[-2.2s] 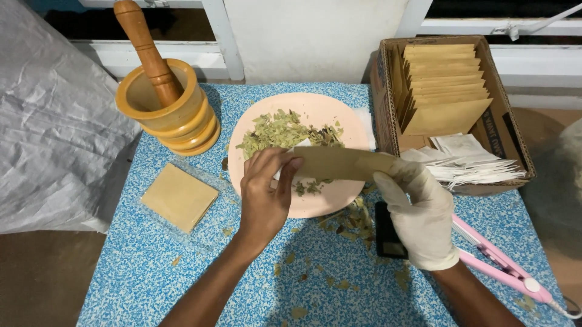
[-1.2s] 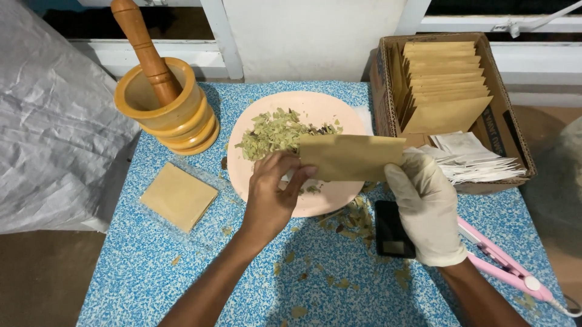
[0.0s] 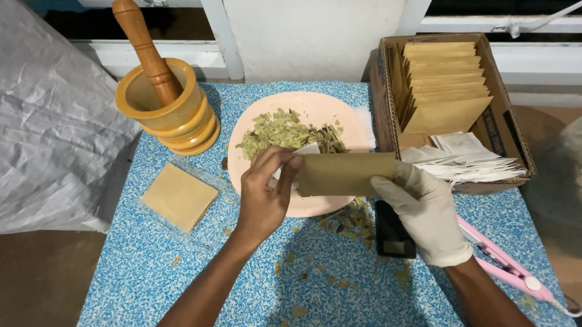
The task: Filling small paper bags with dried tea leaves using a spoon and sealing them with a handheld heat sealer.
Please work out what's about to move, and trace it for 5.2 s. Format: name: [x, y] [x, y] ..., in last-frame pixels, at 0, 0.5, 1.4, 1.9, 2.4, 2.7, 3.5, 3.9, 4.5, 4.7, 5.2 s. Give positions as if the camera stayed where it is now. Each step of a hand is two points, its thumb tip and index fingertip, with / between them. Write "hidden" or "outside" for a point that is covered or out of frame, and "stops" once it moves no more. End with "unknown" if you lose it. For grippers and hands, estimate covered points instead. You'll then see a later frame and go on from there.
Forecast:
brown paper pouch: [346, 174] [346, 176] [348, 163] [351, 162] [348, 159] [347, 160] [326, 190] [318, 197] [313, 196] stops
white filled tea bag: [299, 156] [299, 157] [282, 173] hidden hidden hidden [315, 148] [343, 164] [342, 166] [340, 166] [336, 163]
left hand: [297, 158]/[304, 161] [298, 157]/[305, 164] [304, 162]/[306, 168] [304, 164]/[302, 170] [300, 162]/[301, 168] [300, 163]/[301, 169] [322, 198]/[313, 156] [356, 236]/[343, 169] [348, 224]/[340, 174] [346, 220]/[339, 175] [352, 216]/[336, 170]
right hand: [369, 181]/[372, 170] [375, 183]/[373, 169] [353, 189]/[356, 156] [364, 182]/[364, 145] [364, 180]/[361, 139] [367, 183]/[360, 143] [363, 220]/[350, 186] [349, 236]/[330, 197] [336, 236]/[325, 180] [345, 234]/[331, 190] [369, 177]/[359, 168]

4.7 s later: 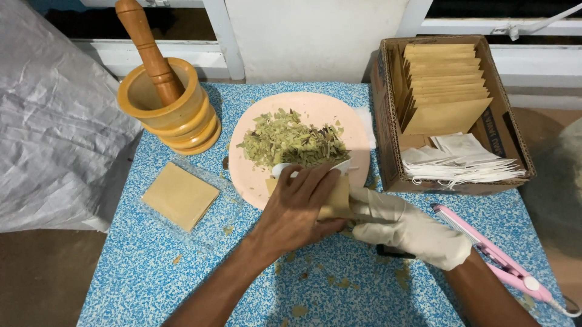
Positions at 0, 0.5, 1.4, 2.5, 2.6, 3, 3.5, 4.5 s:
white filled tea bag: [341, 166] [337, 163] [373, 168] [367, 173] [366, 173] [366, 174] [366, 175] [357, 179]
left hand: [346, 220]/[340, 175] [353, 216]/[336, 170] [357, 225]/[338, 168] [354, 212]/[320, 157] [352, 210]/[317, 156] [348, 207]/[316, 155] [349, 209]/[316, 155] [348, 211]/[322, 160]
right hand: [346, 234]/[332, 190] [369, 178]/[360, 168] [372, 183]/[380, 148] [363, 190]/[369, 156] [364, 189]/[369, 157] [364, 189]/[368, 158] [364, 190]/[368, 158] [361, 194]/[369, 158]

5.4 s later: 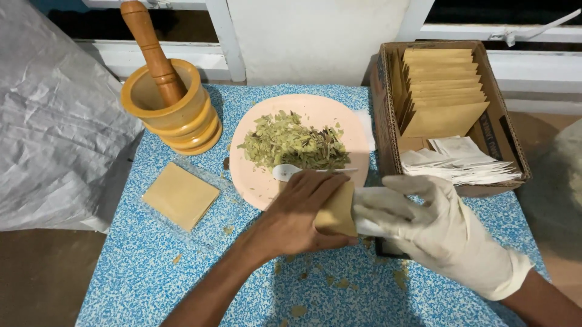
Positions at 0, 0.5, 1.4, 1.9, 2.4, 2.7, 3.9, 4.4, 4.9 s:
brown paper pouch: [321, 205] [329, 216] [331, 217] [332, 218] [332, 220] [333, 222] stops
white filled tea bag: [369, 211] [375, 223] [368, 219] [372, 217] hidden hidden hidden hidden hidden
left hand: [354, 247]/[347, 179] [355, 262]/[355, 192] [358, 261]/[358, 196] [357, 262]/[360, 197] [358, 262]/[356, 201] [360, 263]/[360, 201] [360, 266]/[364, 203] [362, 266]/[365, 204] [364, 259]/[367, 209]
right hand: [386, 233]/[386, 194] [387, 229]/[362, 220] [372, 236]/[354, 218] [366, 231]/[358, 231] [378, 228]/[353, 226] [385, 238]/[375, 244] [370, 233]/[372, 187] [380, 238]/[374, 184] [376, 238]/[373, 244]

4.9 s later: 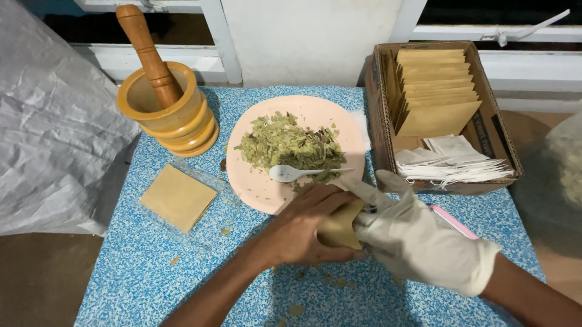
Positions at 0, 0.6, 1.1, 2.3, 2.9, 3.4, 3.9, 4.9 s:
brown paper pouch: [331, 221] [322, 205] [321, 204] [324, 206] [314, 195] [331, 199] [343, 207] [344, 213]
left hand: [359, 255]/[362, 205] [351, 243]/[343, 179] [352, 241]/[342, 179] [354, 251]/[346, 178] [352, 233]/[338, 166] [336, 191]/[328, 177] [341, 193]/[335, 198] [332, 187]/[331, 203]
right hand: [372, 234]/[368, 240] [366, 202]/[360, 181] [367, 216]/[361, 216] [372, 230]/[355, 211] [324, 215]/[324, 196] [337, 205]/[346, 187] [332, 205]/[339, 193] [343, 193]/[346, 181]

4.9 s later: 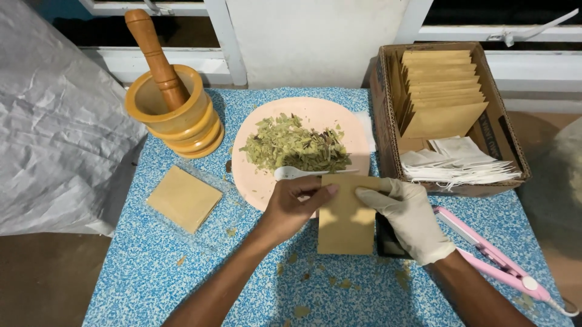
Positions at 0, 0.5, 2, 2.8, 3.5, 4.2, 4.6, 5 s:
left hand: [336, 189]/[335, 204] [341, 197]/[345, 196] [335, 187]/[321, 214] [334, 191]/[335, 198] [335, 187]/[338, 190] [338, 189]/[336, 192] [334, 190]/[338, 188] [334, 189]/[338, 187]
right hand: [347, 195]/[350, 182] [346, 201]/[349, 188] [350, 199]/[351, 190] [356, 193]/[355, 185] [353, 193]/[352, 185] [368, 199]/[367, 188] [484, 247]/[442, 221] [447, 262]/[455, 212]

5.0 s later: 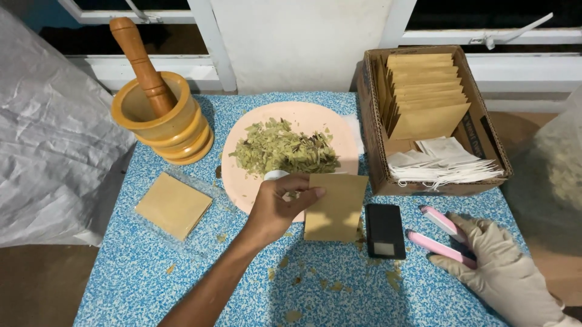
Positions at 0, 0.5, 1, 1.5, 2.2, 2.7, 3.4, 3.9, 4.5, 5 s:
brown paper pouch: [335, 207] [335, 208] [334, 214] [333, 221] [335, 224] [335, 223] [336, 223] [335, 223] [334, 226] [336, 221]
pink handheld heat sealer: [475, 254] [457, 241] [382, 199] [373, 202] [377, 205] [377, 204] [379, 205] stops
left hand: [321, 191]/[326, 189] [321, 193]/[327, 189] [322, 197]/[328, 190] [327, 207]/[331, 193] [327, 209]/[331, 201] [328, 208]/[333, 200] [332, 209]/[335, 201] stops
right hand: [436, 261]/[442, 212] [441, 244]/[428, 203] [354, 211]/[349, 172] [338, 215]/[342, 183] [346, 219]/[363, 208] [347, 219]/[363, 206] [349, 216]/[358, 203] [348, 213]/[372, 216] [345, 214]/[367, 212] [345, 213]/[380, 216]

